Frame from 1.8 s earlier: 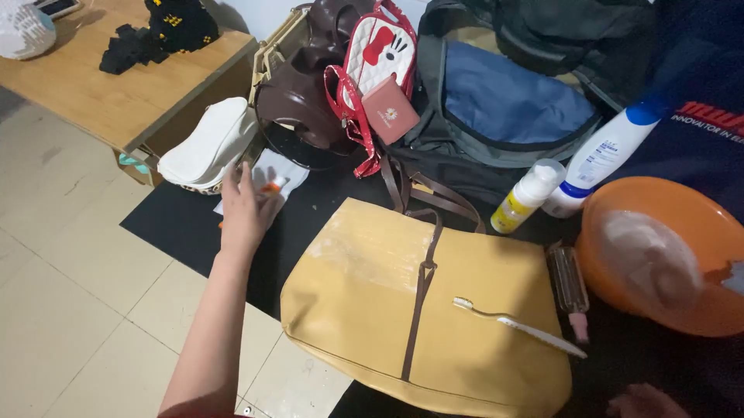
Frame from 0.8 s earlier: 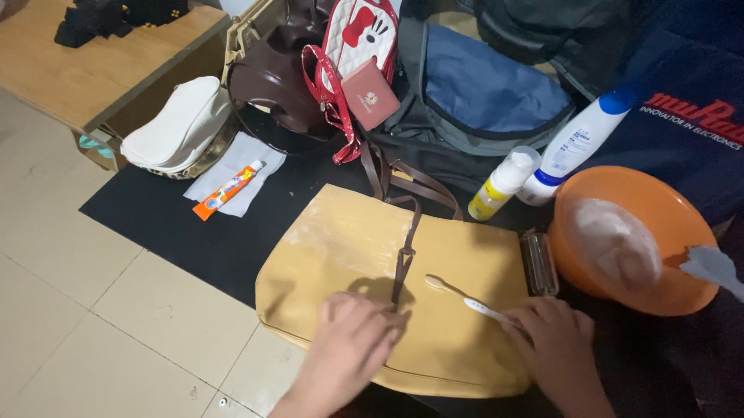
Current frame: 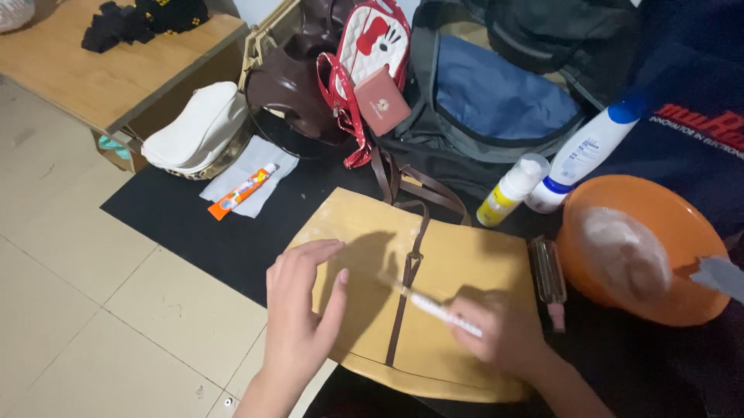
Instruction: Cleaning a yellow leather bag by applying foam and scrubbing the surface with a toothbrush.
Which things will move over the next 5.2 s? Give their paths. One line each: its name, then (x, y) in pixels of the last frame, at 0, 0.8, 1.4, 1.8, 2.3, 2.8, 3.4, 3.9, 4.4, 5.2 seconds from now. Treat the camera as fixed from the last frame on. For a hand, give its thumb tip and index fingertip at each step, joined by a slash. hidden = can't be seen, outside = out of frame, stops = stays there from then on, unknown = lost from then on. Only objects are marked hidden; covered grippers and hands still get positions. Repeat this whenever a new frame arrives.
white toothbrush: (428, 305) (435, 320) (440, 304) (434, 305) (426, 294) (432, 308) (452, 310) (450, 307) (460, 319) (465, 301)
white and yellow foam bottle: (511, 190) (519, 182) (293, 140) (274, 131) stops
left hand: (343, 275)/(344, 250) (528, 202)/(510, 161) (311, 144)/(288, 129) (289, 135)/(269, 115) (289, 142)/(250, 115) (312, 332)/(270, 245) (304, 324)/(270, 243) (309, 312)/(280, 248) (308, 311)/(281, 247) (312, 320)/(279, 250)
right hand: (454, 322)/(454, 321) (455, 333)/(451, 324) (461, 321)/(456, 315) (458, 327)/(450, 317) (443, 309)/(441, 305) (457, 331)/(451, 326) (473, 328)/(464, 323) (469, 323)/(464, 321) (481, 335)/(473, 324) (479, 312)/(476, 306)

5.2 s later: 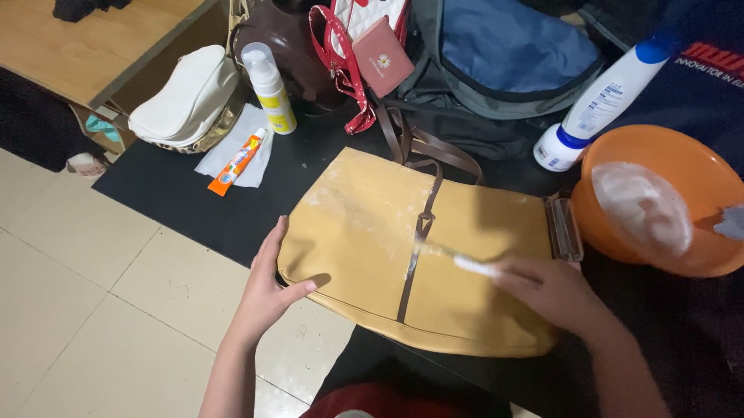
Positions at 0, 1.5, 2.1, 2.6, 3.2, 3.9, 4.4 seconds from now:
right hand: (492, 273)/(488, 268) (485, 274)/(475, 262) (491, 270)/(484, 263) (503, 282)/(496, 278) (496, 291)/(484, 284) (491, 292)/(482, 287) (495, 298)/(487, 296)

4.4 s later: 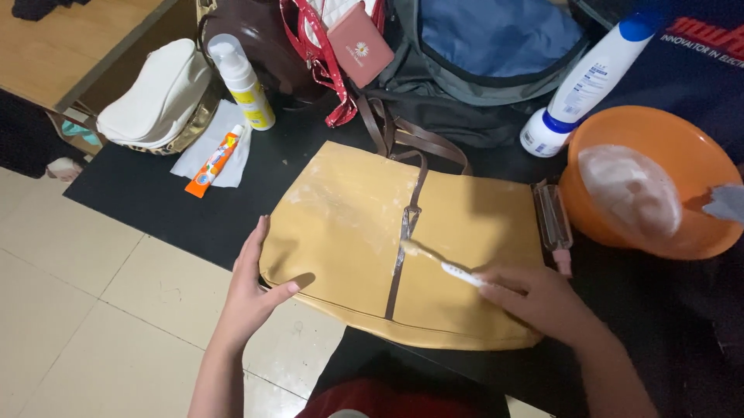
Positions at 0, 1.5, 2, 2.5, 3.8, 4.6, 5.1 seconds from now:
white toothbrush: (462, 273) (412, 296) (414, 278) (419, 289) (421, 293) (468, 236) (462, 232)
left hand: (301, 281)/(262, 218) (308, 292)/(264, 232) stops
right hand: (486, 291)/(478, 288) (405, 341)/(417, 303) (411, 312)/(421, 277) (422, 328)/(425, 287) (424, 327)/(426, 290) (492, 249)/(479, 232) (489, 244)/(475, 231)

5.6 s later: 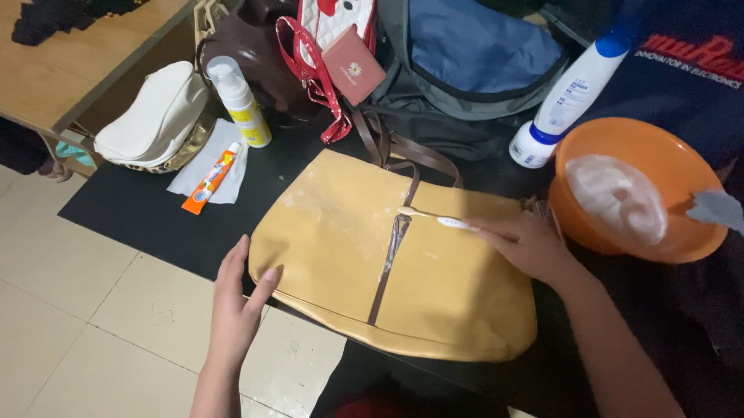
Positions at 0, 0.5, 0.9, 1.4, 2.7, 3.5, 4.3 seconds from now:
white toothbrush: (455, 223) (449, 221) (448, 212) (449, 217) (655, 191) (653, 216) (507, 211)
yellow leather bag: (393, 253) (383, 253) stops
left hand: (274, 269)/(246, 235) (257, 253)/(245, 223) (256, 253)/(245, 224) (256, 253)/(244, 224) (254, 251)/(242, 225) (250, 256)/(240, 227) (256, 257)/(245, 226)
right hand: (480, 233)/(465, 221) (476, 230)/(459, 220) (475, 222)/(449, 210) (477, 226)/(443, 212) (655, 177)/(642, 203) (655, 210)/(661, 242) (541, 230)/(520, 219)

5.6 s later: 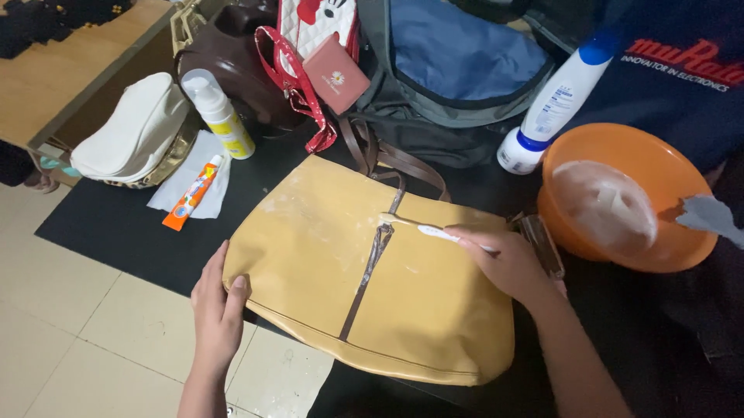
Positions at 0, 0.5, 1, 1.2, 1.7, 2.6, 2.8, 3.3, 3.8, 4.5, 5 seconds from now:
white toothbrush: (437, 232) (420, 240) (414, 248) (413, 242) (413, 224) (407, 254) (409, 235) (410, 253) (398, 261) (394, 251) (407, 206)
yellow leather bag: (371, 268) (379, 275) (381, 280) (382, 281) (381, 282) (383, 282) (393, 282) (398, 281) (400, 282) (390, 273) (405, 223)
left hand: (236, 276)/(227, 243) (251, 304)/(230, 269) (262, 315)/(237, 281) (262, 317)/(235, 284) (262, 315)/(235, 284) (266, 313)/(238, 285) (281, 323)/(248, 296) (253, 245)/(230, 222) (373, 141)/(367, 139) (383, 103)/(377, 107) (417, 69)/(403, 61)
right hand: (465, 241)/(449, 232) (445, 248)/(430, 238) (439, 255)/(422, 247) (440, 251)/(423, 235) (433, 235)/(418, 222) (422, 268)/(406, 249) (427, 250)/(414, 236) (429, 271)/(416, 254) (418, 277)/(406, 261) (417, 264)/(404, 249) (431, 222)/(419, 208)

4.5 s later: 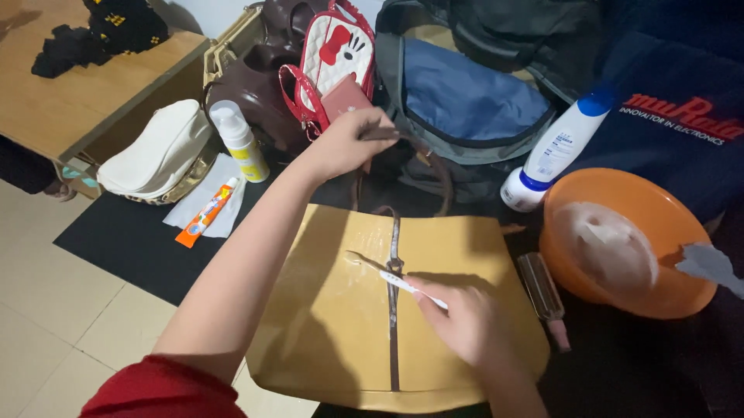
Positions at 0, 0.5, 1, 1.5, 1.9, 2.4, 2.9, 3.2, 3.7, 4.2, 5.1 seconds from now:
white toothbrush: (398, 281) (413, 237) (419, 241) (410, 276) (377, 285) (368, 272) (356, 282) (368, 274) (373, 275) (358, 271) (334, 228)
yellow leather bag: (393, 302) (410, 254) (411, 255) (410, 257) stops
left hand: (395, 140)/(389, 143) (428, 110)/(416, 103) (316, 228)/(295, 182) (336, 307)/(279, 241) (335, 308)/(281, 243) (291, 277)/(267, 246) (286, 283)/(272, 254) (284, 287)/(269, 258) (285, 289)/(265, 257) (276, 290)/(266, 259) (278, 289)/(279, 275)
right hand: (420, 295)/(408, 280) (435, 254)/(425, 240) (436, 263)/(427, 238) (424, 298)/(422, 291) (393, 306)/(389, 298) (382, 291)/(379, 287) (375, 296)/(366, 286) (387, 288)/(381, 279) (392, 293)/(386, 280) (376, 283)/(369, 276) (355, 235)/(355, 241)

